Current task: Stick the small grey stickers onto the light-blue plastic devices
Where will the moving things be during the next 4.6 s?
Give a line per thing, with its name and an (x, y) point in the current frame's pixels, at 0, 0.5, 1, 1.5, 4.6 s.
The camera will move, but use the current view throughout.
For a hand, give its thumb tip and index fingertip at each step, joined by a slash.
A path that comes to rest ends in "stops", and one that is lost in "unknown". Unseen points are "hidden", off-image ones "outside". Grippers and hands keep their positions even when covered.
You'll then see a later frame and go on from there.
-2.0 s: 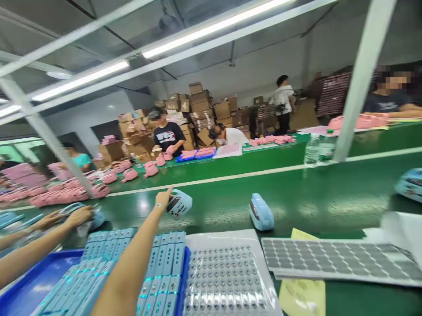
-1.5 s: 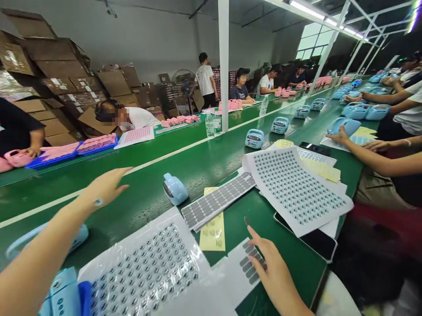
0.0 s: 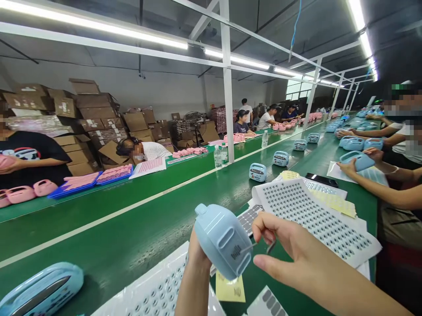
small grey sticker: (248, 249) (232, 242) (232, 245) (239, 244) (217, 230)
small grey sticker: (270, 247) (260, 238) (262, 239) hidden (235, 252)
right hand: (258, 253)/(259, 246) (244, 237)/(245, 247) (241, 238)/(244, 248) (246, 232)/(248, 242) (238, 244)/(245, 259)

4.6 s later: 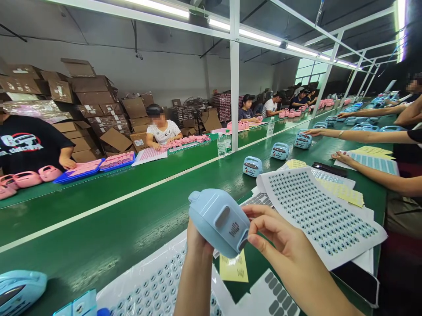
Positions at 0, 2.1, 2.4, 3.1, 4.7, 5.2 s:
light-blue plastic device: (220, 221) (240, 235) (234, 232) (150, 220) (133, 231) (133, 231)
light-blue plastic device: (253, 166) (253, 166) (253, 166) (253, 166) (246, 171) (225, 186)
small grey sticker: (222, 217) (240, 225) (238, 227) hidden hidden hidden
small grey sticker: (243, 239) (259, 266) (255, 261) hidden hidden hidden
right hand: (247, 232)/(253, 247) (236, 228)/(232, 201) (249, 212)/(234, 192) (284, 300)/(273, 305) unknown

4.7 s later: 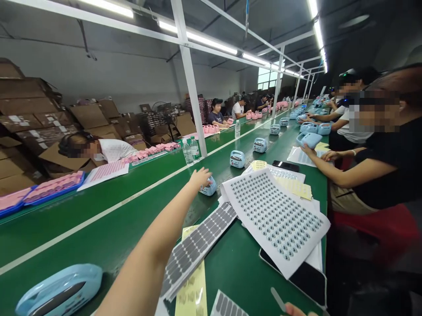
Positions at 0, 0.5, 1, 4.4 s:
light-blue plastic device: (208, 184) (182, 208) (166, 310) (90, 281)
small grey sticker: hidden (255, 259) outside hidden
left hand: (211, 179)/(213, 172) (161, 195)/(170, 201) (135, 230)/(159, 242) (167, 239)/(173, 231)

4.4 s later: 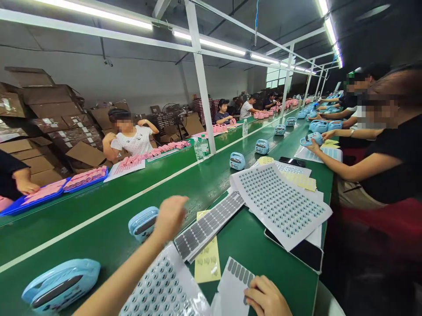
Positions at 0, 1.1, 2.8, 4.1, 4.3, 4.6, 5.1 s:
light-blue plastic device: (237, 161) (237, 161) (221, 210) hidden (192, 230) stops
small grey sticker: hidden (241, 261) hidden hidden (200, 213) (202, 212) (206, 213)
small grey sticker: hidden hidden hidden (236, 187) (237, 246) (224, 250) (222, 252)
left hand: (186, 215)/(190, 210) (241, 305)/(240, 270) (202, 194)/(198, 204) unknown
right hand: (251, 293)/(243, 299) (257, 280)/(244, 267) unknown

